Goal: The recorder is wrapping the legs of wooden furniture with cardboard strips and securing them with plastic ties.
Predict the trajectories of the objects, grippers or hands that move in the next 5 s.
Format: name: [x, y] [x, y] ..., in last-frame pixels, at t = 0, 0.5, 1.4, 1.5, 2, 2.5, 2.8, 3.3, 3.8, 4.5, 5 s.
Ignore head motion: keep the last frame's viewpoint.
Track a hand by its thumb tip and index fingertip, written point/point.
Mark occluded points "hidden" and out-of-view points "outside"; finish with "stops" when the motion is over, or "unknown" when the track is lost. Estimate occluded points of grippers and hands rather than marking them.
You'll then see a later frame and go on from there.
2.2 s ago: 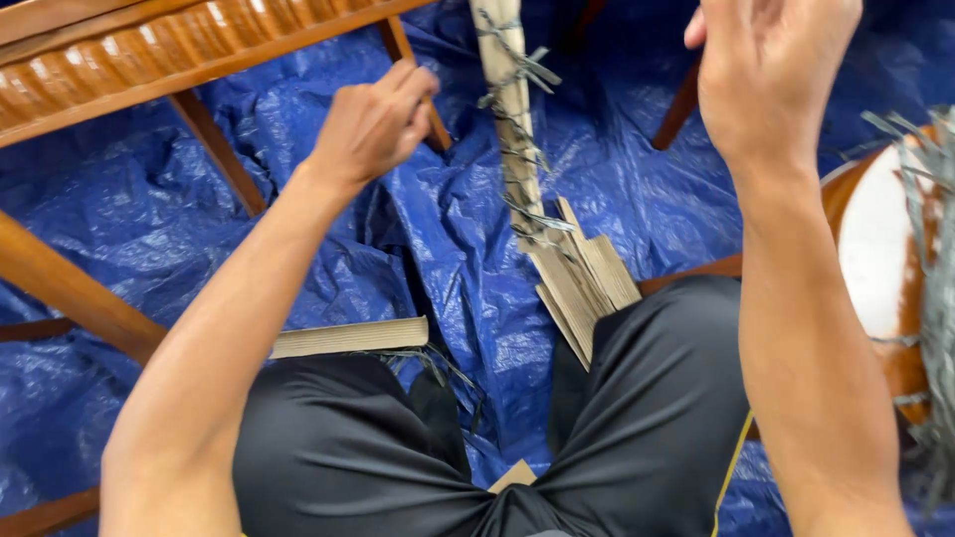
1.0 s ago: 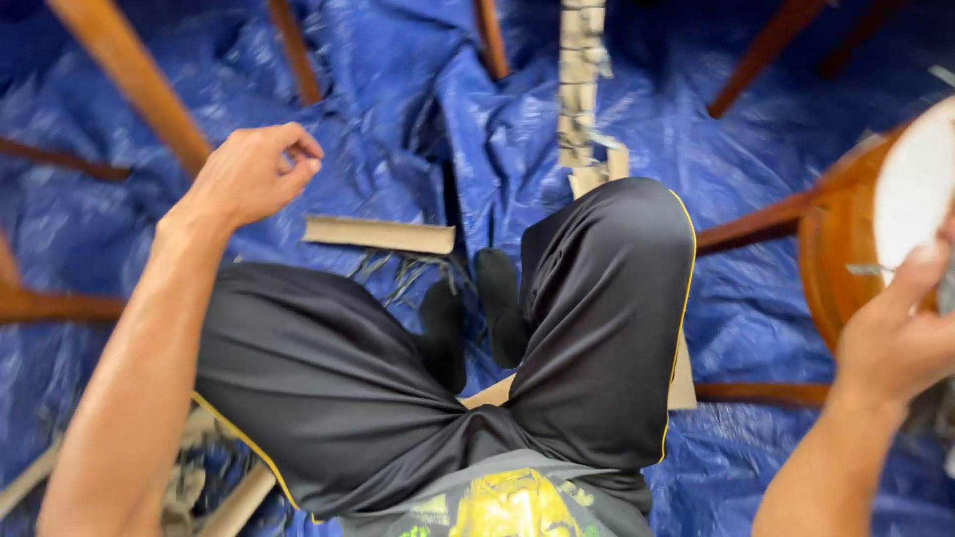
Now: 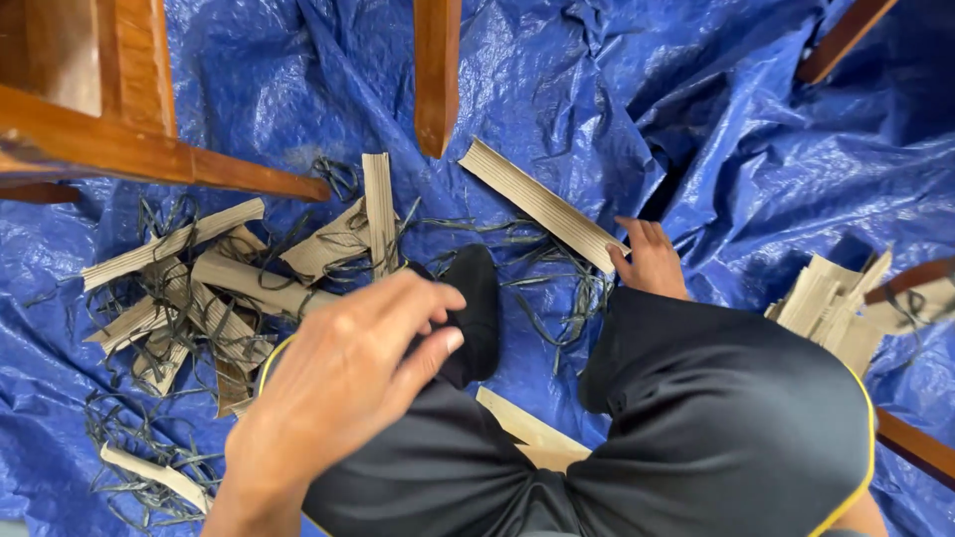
corrugated cardboard strip: [543, 206] [555, 173] outside outside [319, 218] [404, 72] [412, 35] [433, 50] [436, 38] [406, 65] [411, 64]
dark gray plastic tie: hidden hidden [554, 285] [554, 285] [554, 285] [554, 285] [554, 285] [554, 285] [554, 285] [558, 234] [553, 214]
left hand: [453, 342]/[447, 312] [492, 331]/[482, 307] [497, 358]/[486, 343] [484, 367]/[471, 344] [456, 165]/[406, 83] [475, 81]/outside [477, 58]/outside [473, 94]/[408, 8] [465, 69]/outside [455, 67]/[403, 6] [460, 67]/outside
right hand: [616, 245]/[627, 219] [628, 213]/[620, 191] [669, 199]/[637, 178] [639, 183]/[627, 169] [480, 44]/[472, 38] outside [483, 47]/[495, 16] [481, 54]/outside [464, 55]/outside [556, 244]/[577, 230] [550, 225]/[554, 227]

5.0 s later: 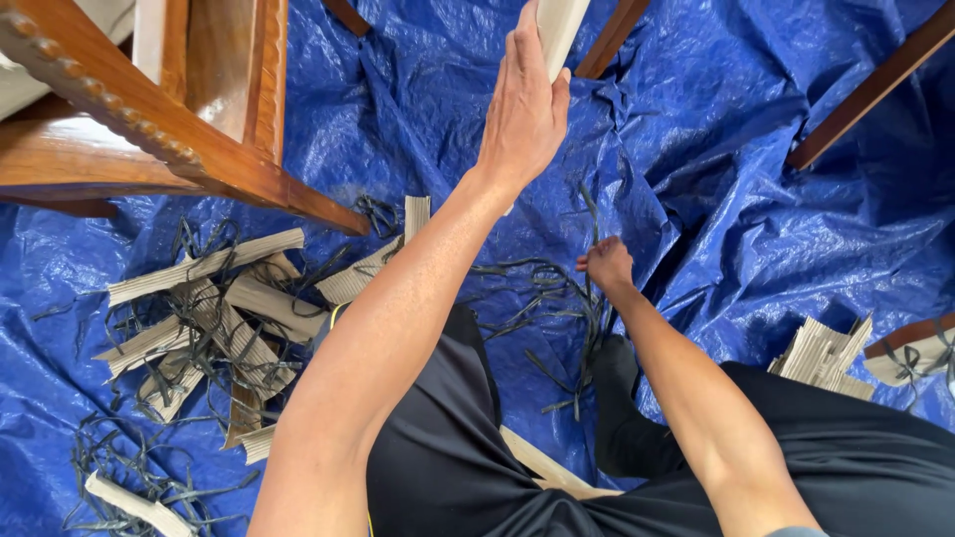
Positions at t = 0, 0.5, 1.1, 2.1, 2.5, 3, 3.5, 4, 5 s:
corrugated cardboard strip: [555, 42] [583, 11] [602, 24] [567, 98] [576, 98] stops
dark gray plastic tie: [594, 236] outside [625, 18] outside outside outside outside outside [639, 4]
left hand: [564, 70]/[533, 2] [586, 45]/outside [616, 32]/outside outside outside outside outside outside outside
right hand: [590, 246]/[593, 249] [632, 1]/[632, 15] [625, 2]/[604, 1] outside outside/[624, 0] outside outside [606, 3]/outside outside

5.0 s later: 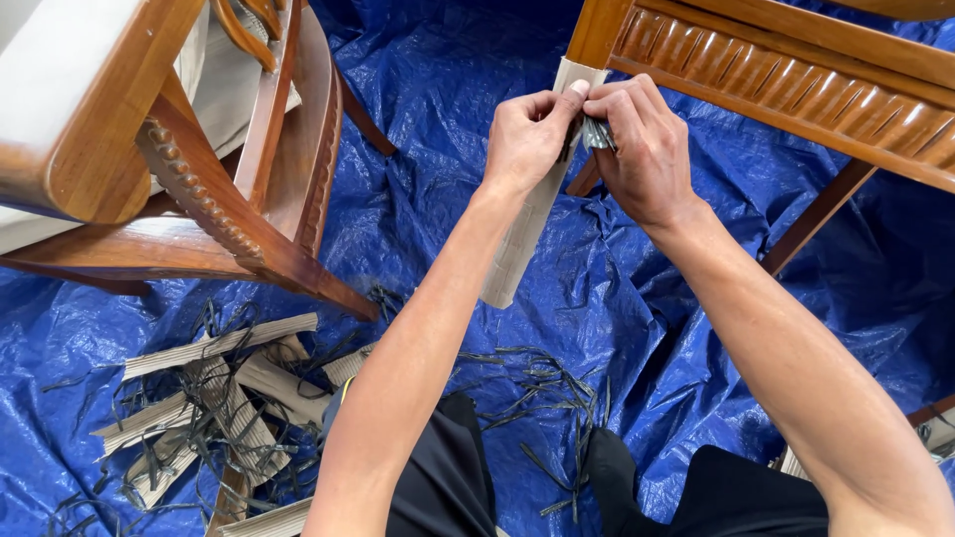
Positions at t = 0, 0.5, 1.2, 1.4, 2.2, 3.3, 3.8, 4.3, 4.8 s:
dark gray plastic tie: [588, 128] [564, 94] [572, 102] [578, 105] [579, 99] [570, 104] [567, 97] [580, 88] [571, 95]
left hand: [579, 85]/[576, 116] [529, 75]/[536, 80] [542, 71]/[529, 77] [553, 104]/[538, 106] [584, 105]/[583, 93] [551, 90]/[532, 97] [585, 93]/[562, 95] [573, 93]/[575, 60] [560, 105]/[565, 87]
right hand: [589, 121]/[591, 105] [606, 110]/[616, 117] [615, 108]/[621, 123] [626, 93]/[622, 113] [608, 78]/[606, 96] [590, 99]/[597, 97] [575, 87]/[582, 85] [576, 92]/[579, 94] [578, 85]/[589, 93]

